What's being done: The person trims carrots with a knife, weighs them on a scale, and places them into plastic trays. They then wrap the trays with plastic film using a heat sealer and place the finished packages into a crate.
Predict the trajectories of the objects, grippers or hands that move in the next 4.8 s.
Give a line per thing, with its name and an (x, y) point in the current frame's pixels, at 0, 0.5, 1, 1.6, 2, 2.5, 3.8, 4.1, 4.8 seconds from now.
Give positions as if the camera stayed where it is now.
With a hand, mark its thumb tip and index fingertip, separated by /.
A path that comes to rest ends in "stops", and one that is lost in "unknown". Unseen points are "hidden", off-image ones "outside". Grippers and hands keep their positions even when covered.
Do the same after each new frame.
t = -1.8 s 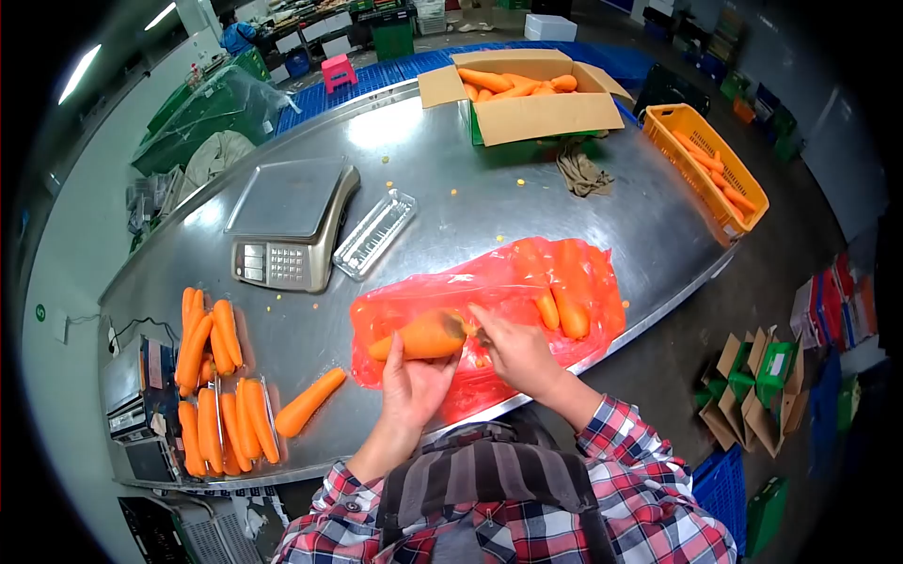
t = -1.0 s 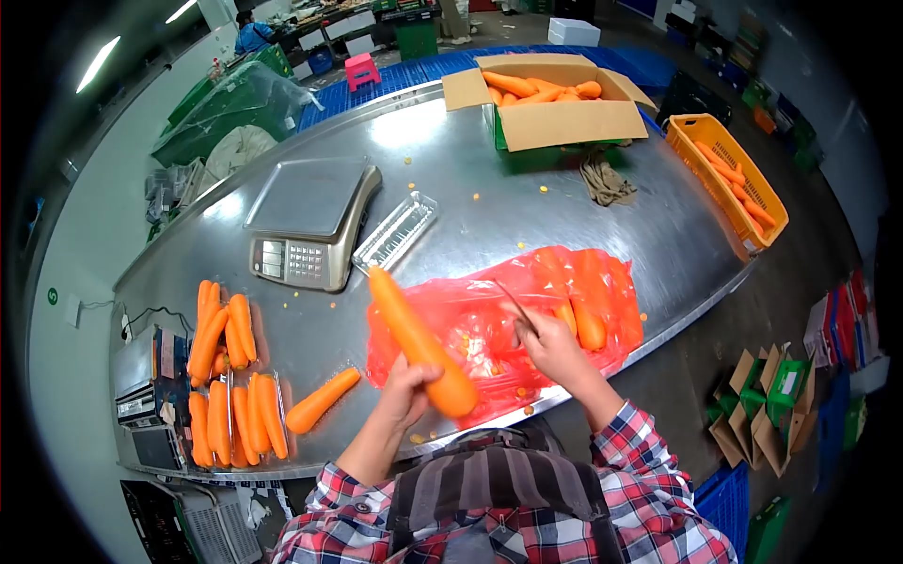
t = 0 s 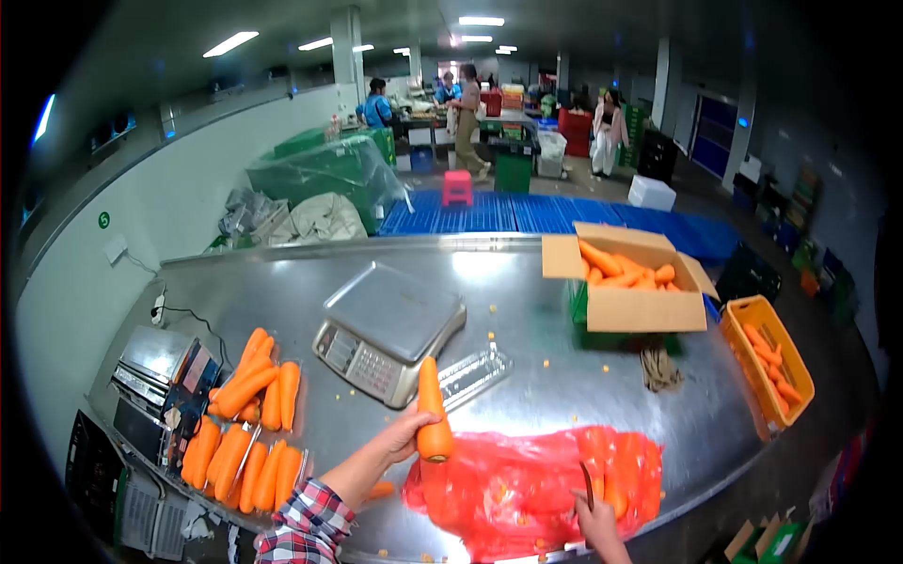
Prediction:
curved knife with wooden handle: (588, 491) (589, 496) (585, 502) (569, 503) (581, 500) (592, 503) (568, 512) stops
thick carrot: (432, 410) (411, 313) (403, 329) (403, 329) (403, 329) (417, 339) (359, 493) (359, 493) (377, 495)
long carrot: (378, 491) (378, 491) (378, 491) (369, 508) (373, 513) stops
clear plastic tray: (348, 498) (348, 498) (348, 498) (369, 509) (372, 509) stops
left hand: (439, 416)/(441, 397) (416, 329)/(404, 321) (346, 410)/(340, 414) (376, 522)/(382, 497) (374, 367)/(372, 367) (409, 337)/(410, 340) (318, 487)/(330, 481) (323, 489)/(319, 487) (374, 507)/(356, 495)
right hand: (579, 500)/(573, 493) (576, 506)/(577, 495) (570, 506)/(564, 500) (554, 508)/(547, 502) (565, 502)/(560, 499) (575, 499)/(569, 496) (553, 519)/(544, 514) stops

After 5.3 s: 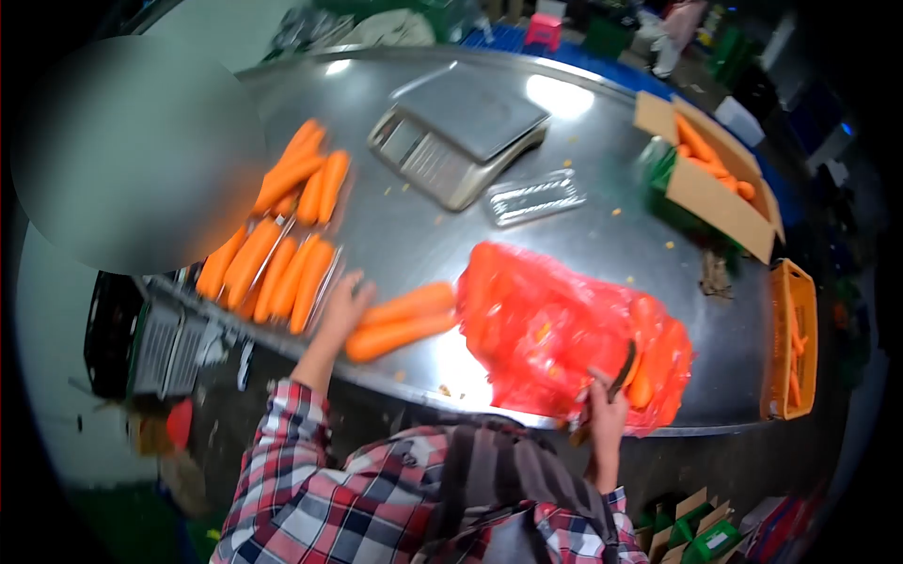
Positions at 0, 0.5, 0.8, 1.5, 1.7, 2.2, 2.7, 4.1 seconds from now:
curved knife with wooden handle: (617, 385) (596, 376) (596, 374) (602, 367) (599, 379) (587, 371) (581, 372) (646, 453)
thick carrot: (405, 306) (404, 302) (379, 277) (329, 283) stops
long carrot: (401, 334) (410, 329) (391, 303) (343, 300) stops
clear plastic tray: (404, 323) (407, 318) (386, 293) (339, 293) stops
clear plastic tray: (535, 197) (535, 197) (535, 197) (535, 197) (538, 194) (536, 212) (454, 204) (404, 301)
left hand: (368, 287)/(358, 277) (399, 353)/(403, 297) (384, 324)/(373, 277) (477, 241)/(474, 243) (527, 218)/(531, 201) (507, 232)/(510, 227) (456, 243)/(463, 227) (632, 380)/(634, 376)
right hand: (599, 381)/(591, 371) (576, 373)/(568, 364) (575, 374)/(567, 366) (584, 368)/(578, 358) (581, 380)/(578, 371) (568, 374)/(564, 368) (561, 375)/(556, 370) (631, 451)/(628, 449)

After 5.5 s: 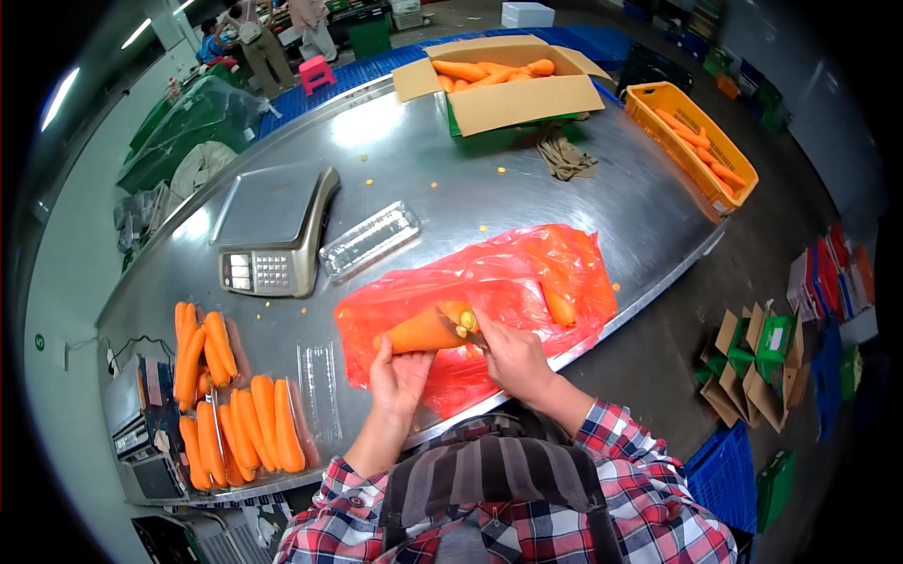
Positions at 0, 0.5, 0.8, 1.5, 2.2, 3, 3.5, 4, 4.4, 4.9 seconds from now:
curved knife with wooden handle: (468, 336) (507, 331) (495, 340) (567, 334) (535, 335) (600, 333) (691, 188) (618, 301) (628, 300) (570, 309)
large carrot: (425, 331) (408, 339) (406, 338) (504, 307) (472, 310) (562, 287) (706, 128) hidden hidden hidden
large tapered carrot: (559, 302) (559, 302) (559, 302) (559, 302) (559, 302) (559, 302) (559, 302) (566, 303) (547, 304) (410, 326)
left hand: (380, 331)/(403, 319) (354, 328)/(371, 308) (355, 329)/(369, 310) (467, 309)/(473, 294) (456, 302)/(461, 297) (486, 335)/(492, 321) (517, 341)/(519, 334) (564, 316)/(576, 304) (540, 316)/(551, 282) (439, 330)/(413, 299)
right hand: (490, 342)/(479, 304) (491, 330)/(473, 332) (482, 343)/(468, 353) (558, 339)/(536, 338) (531, 327)/(502, 326) (600, 317)/(587, 322) (679, 170)/(674, 182) (602, 312)/(609, 296) (616, 306)/(617, 297) (555, 315)/(545, 308)

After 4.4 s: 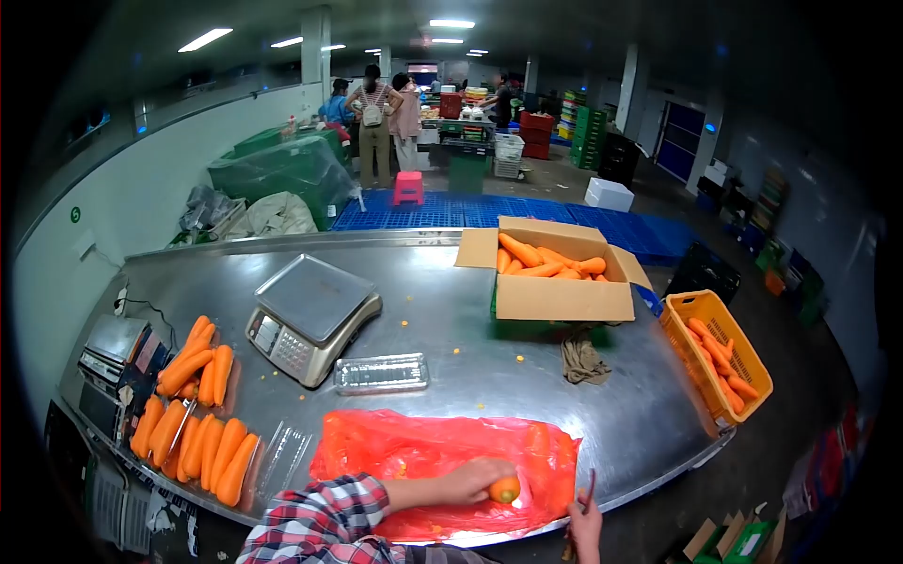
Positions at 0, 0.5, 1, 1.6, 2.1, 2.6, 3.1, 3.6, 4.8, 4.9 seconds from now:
curved knife with wooden handle: (587, 503) (519, 498) (400, 487) (452, 475) (435, 483) (475, 483) (466, 476) (463, 475) (426, 498) (422, 499)
large tapered carrot: (504, 488) (377, 459) (381, 489) (389, 476) (397, 485) (406, 485) (394, 470) (389, 470) (356, 500) (354, 500)
left hand: (494, 495)/(515, 471) (394, 473)/(388, 441) (389, 511)/(382, 473) (394, 499)/(382, 468) (398, 511)/(386, 478) (375, 510)/(383, 494) (359, 487)/(369, 472) (353, 488)/(362, 469) (355, 521)/(361, 482) (354, 520)/(360, 483)
right hand: (572, 506)/(578, 498) (503, 499)/(499, 491) (419, 497)/(408, 466) (436, 477)/(433, 466) (402, 489)/(416, 472) (455, 474)/(451, 469) (452, 465)/(449, 452) (447, 465)/(443, 453) (411, 488)/(406, 490) (406, 489)/(404, 489)

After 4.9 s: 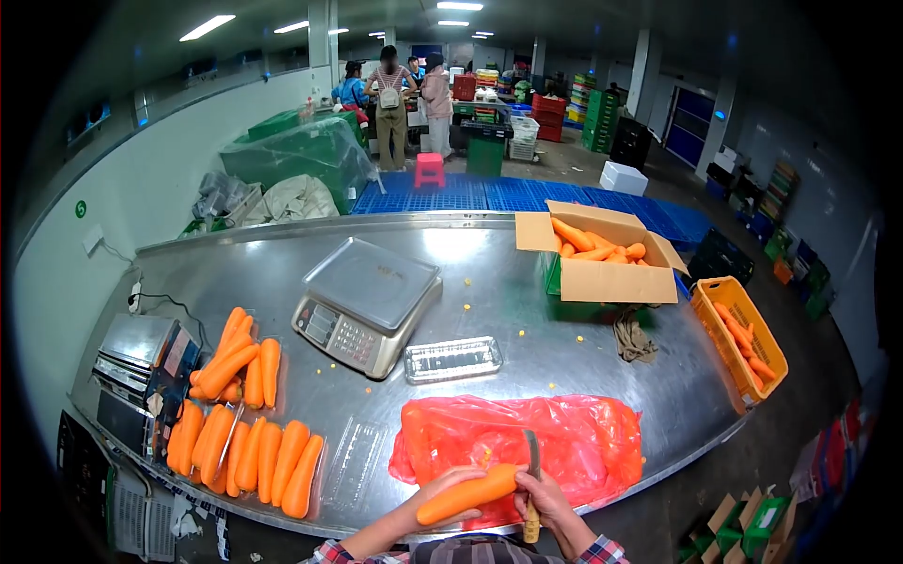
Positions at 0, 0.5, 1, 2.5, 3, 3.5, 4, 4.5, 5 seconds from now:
curved knife with wooden handle: (533, 479) (544, 480) (539, 483) (532, 486) (509, 486) (511, 489) (507, 488) (496, 492) (517, 486)
large tapered carrot: (470, 493) (472, 495) (472, 499) (415, 453) (436, 460) (455, 470) (452, 472) (445, 464) (403, 435)
left hand: (481, 514)/(484, 474) (483, 515)/(491, 476) (482, 519)/(494, 480) (394, 442)/(416, 439) (403, 439)/(439, 447) (421, 452)/(462, 453) (429, 455)/(464, 457) (416, 448)/(457, 453) (379, 413)/(410, 414)
right hand: (520, 473)/(511, 473) (528, 478)/(518, 471) (525, 482)/(518, 479) (514, 484)/(506, 487) (486, 492)/(488, 486) (482, 501)/(493, 491) (487, 494)/(488, 495) (474, 499)/(479, 499) (500, 484)/(491, 495)

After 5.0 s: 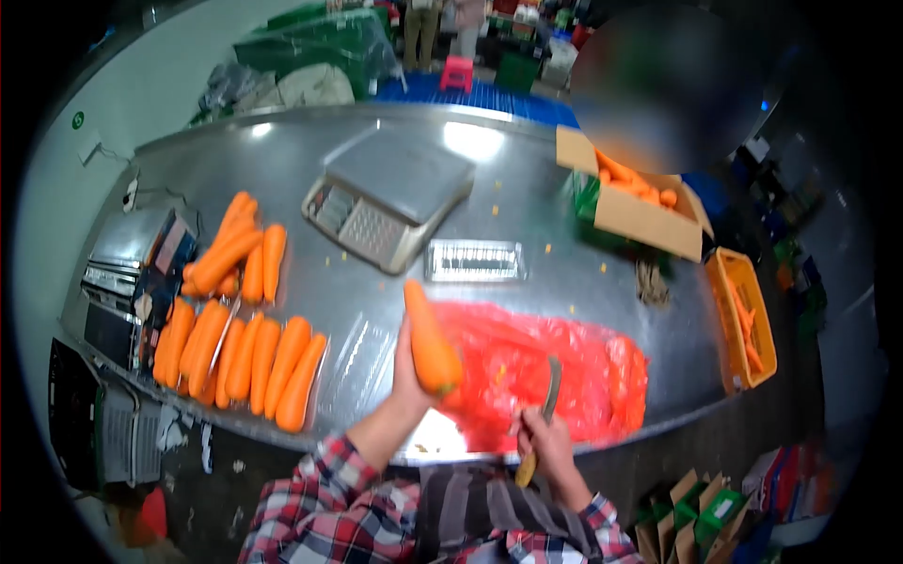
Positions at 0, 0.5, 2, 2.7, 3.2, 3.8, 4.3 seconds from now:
curved knife with wooden handle: (546, 415) (544, 418) (543, 416) (532, 417) (536, 420) (682, 416) (784, 336)
large tapered carrot: (430, 343) (420, 334) (483, 376) (476, 380) (492, 378) (677, 372) (775, 322)
left hand: (406, 314)/(441, 318) (401, 306)/(442, 310) (478, 380)/(477, 355) (476, 390)/(477, 374) (481, 390)/(484, 362) (571, 390)/(572, 384) (596, 403)/(595, 399)
right hand: (529, 409)/(516, 421) (527, 416)/(514, 416) (532, 410)/(512, 409) (522, 413)/(505, 417) (530, 419)/(509, 420) (686, 399)/(671, 404) (784, 319)/(777, 324)

